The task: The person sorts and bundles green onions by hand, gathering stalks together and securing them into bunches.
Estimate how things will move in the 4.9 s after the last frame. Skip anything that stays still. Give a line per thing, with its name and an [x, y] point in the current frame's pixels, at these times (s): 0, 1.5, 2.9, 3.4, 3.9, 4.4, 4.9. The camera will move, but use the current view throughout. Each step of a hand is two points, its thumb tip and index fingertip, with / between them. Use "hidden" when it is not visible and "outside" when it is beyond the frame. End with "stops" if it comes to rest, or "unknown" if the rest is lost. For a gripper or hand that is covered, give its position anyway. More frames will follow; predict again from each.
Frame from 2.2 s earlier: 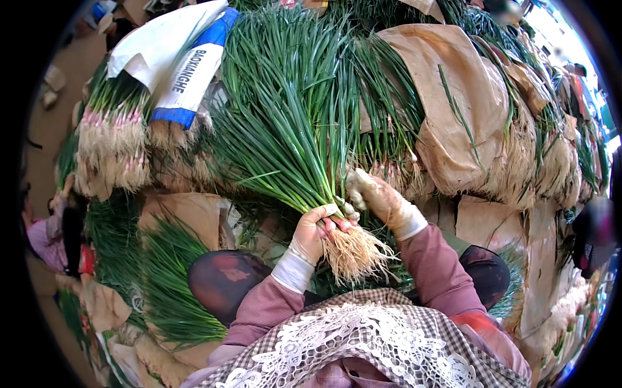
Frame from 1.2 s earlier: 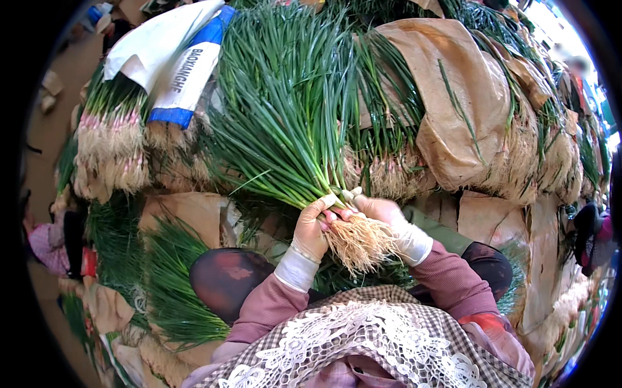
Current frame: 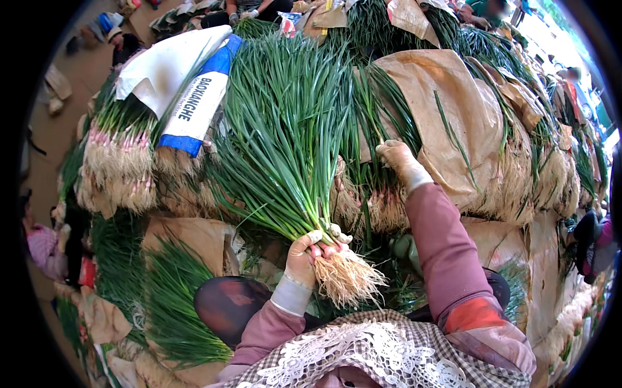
large bunch of green onions: [292, 199] [306, 207] [304, 195] [300, 205] [303, 203] [303, 202] [303, 192]
few thin green onion stalks: hidden hidden hidden [350, 181] [369, 166] [361, 183] [523, 189]
left hand: [316, 235]/[334, 227] [329, 237]/[327, 253] [332, 232]/[333, 249] [331, 234]/[332, 251] [349, 230]/[356, 240] [351, 232]/[347, 249] [335, 232]/[342, 232]
right hand: [378, 146]/[381, 151] [355, 205]/[350, 213] [352, 244]/[354, 244] [346, 215]/[338, 219] [378, 212]/[375, 212] [371, 231]/[369, 228] [514, 227]/[510, 225]

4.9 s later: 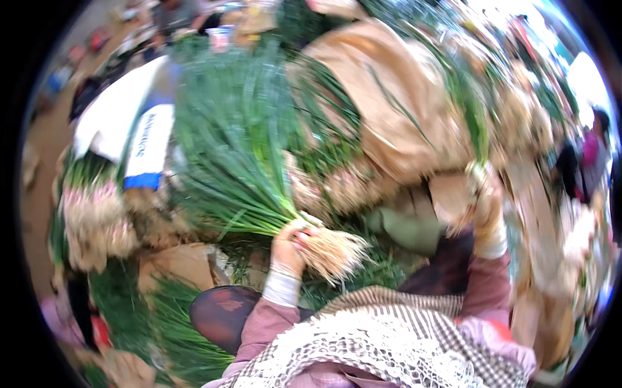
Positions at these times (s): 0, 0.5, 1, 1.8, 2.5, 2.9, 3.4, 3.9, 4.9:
large bunch of green onions: [258, 194] [254, 174] [249, 181] [257, 203] [253, 211] [253, 209] [257, 203] [253, 214] [251, 209]
few thin green onion stalks: [473, 131] [537, 249] [496, 244] hidden hidden hidden hidden hidden hidden
left hand: [297, 224]/[305, 222] [276, 211]/[282, 218] [275, 220]/[289, 222] [308, 236]/[319, 236] [306, 243]/[314, 231] [306, 241]/[311, 245] [305, 238]/[311, 245] [296, 242]/[305, 229] [291, 232]/[300, 227]
right hand: [475, 172]/[471, 171] [516, 261]/[513, 260] [507, 226]/[504, 224] [315, 232]/[311, 230] [320, 240]/[313, 248] [317, 231]/[313, 238] [314, 231]/[310, 232] [348, 189]/[351, 189] [303, 204]/[294, 214]

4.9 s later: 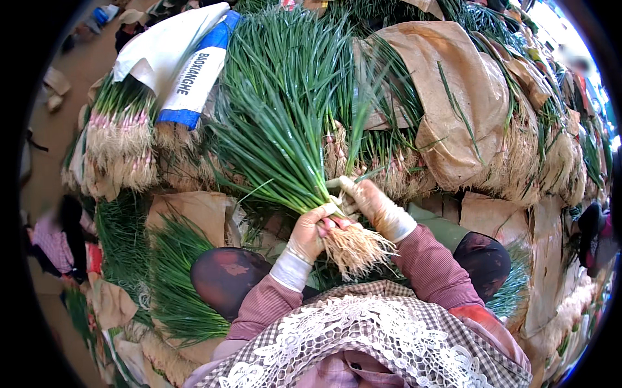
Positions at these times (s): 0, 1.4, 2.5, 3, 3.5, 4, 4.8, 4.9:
large bunch of green onions: [290, 173] [271, 180] [288, 177] [297, 178] [295, 180] [297, 187] stops
few thin green onion stalks: hidden hidden hidden [350, 160] [472, 140] [364, 168] [372, 149] [363, 162]
left hand: [325, 207]/[335, 204] [305, 215]/[315, 206] [322, 212]/[331, 204] [338, 219]/[346, 215] [322, 212]/[334, 201] [325, 224]/[338, 217] stops
right hand: [345, 181]/[333, 190] [352, 179]/[349, 174] [338, 194]/[335, 197] [345, 185]/[343, 190] [453, 159]/[445, 160] [355, 202]/[359, 203] [364, 181]/[360, 185] [364, 189]/[368, 197]

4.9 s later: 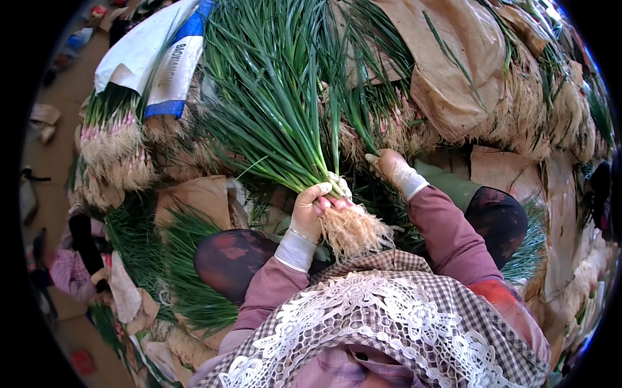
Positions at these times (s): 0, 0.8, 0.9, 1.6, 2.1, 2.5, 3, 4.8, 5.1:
large bunch of green onions: [290, 155] [295, 151] [294, 150] [293, 145] [294, 116] [269, 126] [266, 135] [283, 137] [283, 133]
few thin green onion stalks: [358, 121] [351, 120] [341, 128] [352, 104] [573, 198] [527, 223] hidden hidden hidden
left hand: [325, 187]/[337, 182] [335, 184]/[343, 191] [335, 186]/[342, 193] [319, 185]/[330, 180] [311, 169]/[321, 163] [300, 164]/[309, 156] [302, 173]/[312, 162] [323, 173]/[331, 164] [325, 164]/[339, 155]
right hand: [363, 149]/[369, 157] [349, 149]/[349, 158] [341, 165]/[344, 173] [351, 146]/[347, 148] [556, 214]/[547, 207] [524, 216]/[516, 218] [345, 124]/[356, 114] [361, 150]/[373, 151] [390, 106]/[399, 105]

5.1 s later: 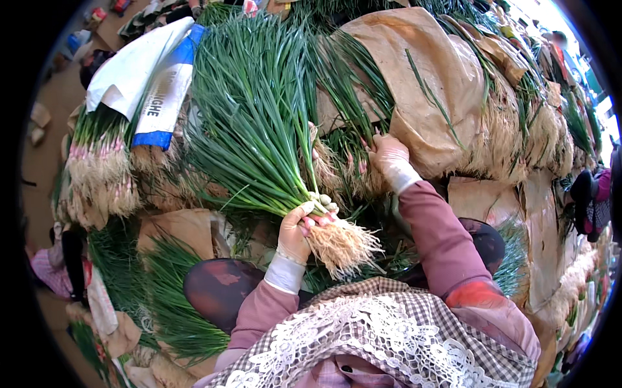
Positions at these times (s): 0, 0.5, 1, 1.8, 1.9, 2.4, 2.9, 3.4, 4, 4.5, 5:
large bunch of green onions: [267, 175] [280, 177] [270, 181] [271, 179] [269, 175] [276, 185] [271, 184] [254, 181] [261, 181] [266, 181] [263, 172]
few thin green onion stalks: hidden hidden hidden hidden hidden hidden [342, 162] [314, 177] [328, 128] [338, 150] [351, 98]
left hand: [307, 205]/[320, 197] [317, 209]/[330, 207] [302, 212]/[314, 209] [303, 213]/[321, 195] [305, 208]/[316, 196] [313, 216]/[325, 205] [305, 220]/[312, 205] [290, 220]/[299, 202] [305, 210]/[315, 206] stops
right hand: [370, 145]/[379, 144] [326, 181]/[333, 179] [344, 215]/[355, 210] [357, 151]/[366, 144] [350, 168]/[353, 161] [361, 173]/[368, 168] [344, 194]/[341, 200] [335, 203]/[341, 192] [335, 164]/[341, 158] [337, 174]/[339, 177] [366, 146]/[365, 131]

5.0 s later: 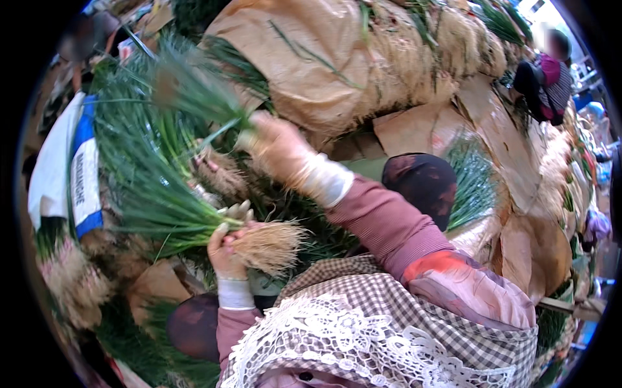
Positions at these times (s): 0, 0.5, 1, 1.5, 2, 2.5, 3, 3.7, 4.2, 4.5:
large bunch of green onions: [175, 209] [167, 187] [167, 199] [125, 242] [158, 225] [160, 226] [157, 234] [154, 226] [161, 219] [158, 222]
few thin green onion stalks: [209, 102] [507, 139] hidden hidden hidden hidden hidden hidden hidden hidden
handful of loose green onions: hidden hidden hidden [233, 76] [233, 76] [255, 74] [264, 92] [229, 95] [223, 102] [223, 102]
brown paper sack: [311, 60] [311, 60] [311, 60] [311, 60] [292, 36] [292, 36] [281, 43] stops
left hand: [224, 226]/[232, 215] [203, 220]/[226, 211] [208, 221]/[223, 216] [167, 249]/[170, 227] [197, 233]/[202, 221] [198, 234]/[203, 219] [193, 242]/[198, 223] [191, 238]/[197, 220] [199, 229]/[205, 213] [196, 231]/[202, 216]
right hand: [242, 139]/[240, 124] [489, 153]/[484, 156] [407, 104]/[401, 97] [253, 166]/[253, 165] [333, 75]/[319, 95] [310, 111]/[319, 77] [303, 133]/[306, 106] [260, 138]/[249, 111] [241, 86]/[241, 87] [231, 125]/[239, 119]

